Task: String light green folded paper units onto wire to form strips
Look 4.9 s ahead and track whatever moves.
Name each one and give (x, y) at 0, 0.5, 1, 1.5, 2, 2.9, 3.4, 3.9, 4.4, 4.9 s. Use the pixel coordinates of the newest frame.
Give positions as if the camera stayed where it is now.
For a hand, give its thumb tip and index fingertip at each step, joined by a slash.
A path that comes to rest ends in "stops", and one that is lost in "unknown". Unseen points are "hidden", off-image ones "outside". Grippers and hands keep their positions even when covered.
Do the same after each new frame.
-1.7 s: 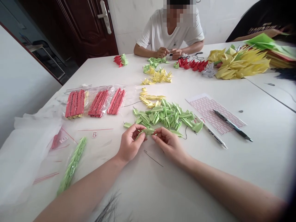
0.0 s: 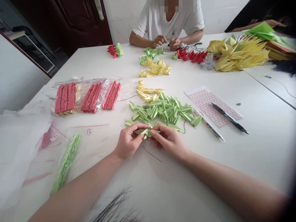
left hand: (145, 134)/(149, 128) (146, 132)/(150, 129) (147, 135)/(151, 130) (146, 127)/(144, 128) (146, 130)/(148, 136) (147, 129)/(143, 129) (145, 127)/(147, 131) (150, 134)/(147, 138) (146, 128)/(148, 136) (149, 130)/(148, 136)
right hand: (150, 131)/(151, 137) (149, 134)/(152, 138) (148, 134)/(152, 138) (152, 128)/(152, 134) (151, 129)/(152, 135) (152, 130)/(151, 133) (151, 130)/(154, 135) (150, 133)/(152, 137) (152, 128)/(154, 134) (155, 124)/(155, 135)

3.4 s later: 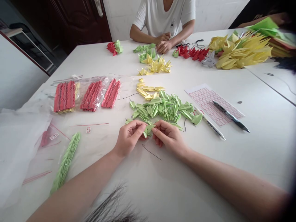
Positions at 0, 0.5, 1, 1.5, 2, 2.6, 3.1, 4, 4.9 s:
left hand: (145, 125)/(147, 129) (150, 132)/(147, 136) (146, 126)/(149, 134) (149, 129)/(148, 134) (151, 129)/(149, 132) (148, 129)/(149, 136) (150, 130)/(147, 135) (149, 127)/(144, 133) (144, 125)/(143, 135)
right hand: (151, 128)/(154, 133) (150, 132)/(153, 135) (152, 127)/(154, 133) (155, 122)/(155, 133) (155, 124)/(156, 134) (155, 125)/(154, 131) (151, 130)/(153, 133) (146, 135)/(152, 133) (149, 133)/(154, 133)

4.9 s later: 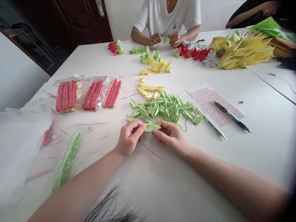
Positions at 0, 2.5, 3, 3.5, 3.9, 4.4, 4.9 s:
light green paper strip on wire: (150, 127) (150, 127) (145, 124) (148, 124) (152, 129) (140, 126) (137, 129)
light green folded paper unit: hidden hidden hidden hidden hidden (166, 116) (157, 125)
left hand: (145, 124)/(144, 134) (146, 125)/(144, 133) (140, 121)/(139, 129) (143, 125)/(142, 132) (143, 130)/(149, 129) (141, 125)/(141, 124) (150, 135)/(145, 128)

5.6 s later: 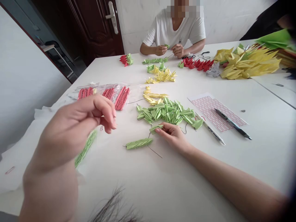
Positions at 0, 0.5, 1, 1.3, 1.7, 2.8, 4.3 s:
clear zip bag with green paper strip: (86, 149) (84, 149) (81, 150) (86, 128) (91, 128) stops
light green folded paper unit: (156, 128) (157, 128) (156, 127) (156, 128) (157, 127) (150, 132) hidden
right hand: (155, 128)/(165, 135) (156, 128)/(165, 135) (155, 128)/(166, 135) (155, 128)/(165, 135) (156, 127)/(167, 135) (154, 130)/(162, 137) (162, 125)/(163, 127)

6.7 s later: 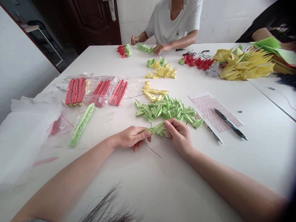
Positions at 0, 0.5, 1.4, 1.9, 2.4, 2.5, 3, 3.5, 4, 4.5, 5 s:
light green paper strip on wire: (152, 131) (148, 132) (148, 139) (147, 135) (149, 133) (149, 133) (150, 129) (149, 132) (150, 129) (148, 132) (141, 140)
left hand: (153, 131)/(149, 142) (151, 129)/(146, 138) (154, 137)/(146, 145) (153, 130)/(146, 140) (151, 129)/(147, 135) (151, 128)/(147, 134) (151, 130)/(149, 131) (155, 143)/(150, 139) (154, 135)/(147, 136) (155, 140)/(148, 138) (150, 127)/(151, 143)
right hand: (165, 121)/(166, 131) (163, 122)/(168, 136) (164, 120)/(172, 135) (166, 119)/(171, 134) (167, 120)/(171, 134) (168, 120)/(172, 134) (168, 119)/(171, 133) (162, 125)/(166, 136) (164, 125)/(163, 129) (160, 127)/(160, 132) (162, 125)/(162, 132)

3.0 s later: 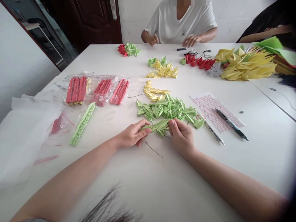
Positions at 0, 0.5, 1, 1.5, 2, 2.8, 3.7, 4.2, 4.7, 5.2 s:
light green paper strip on wire: (152, 128) (150, 131) (151, 128) (149, 132) (142, 139) (140, 141) (145, 140) (145, 139) (142, 140) (142, 138)
left hand: (152, 129)/(150, 130) (157, 142)/(151, 138) (155, 134)/(148, 135) (156, 140)/(149, 137) (152, 127)/(153, 142) (152, 128)/(148, 143) (155, 152)/(160, 138) (156, 146)/(159, 136) (154, 134)/(148, 144) (154, 133)/(149, 142)
right hand: (170, 119)/(172, 133) (164, 124)/(168, 135) (165, 125)/(164, 129) (162, 126)/(161, 132) (164, 124)/(164, 132) (167, 123)/(168, 132) (151, 144)/(149, 136) (151, 140)/(150, 135) (156, 133)/(155, 134) (165, 127)/(159, 129)

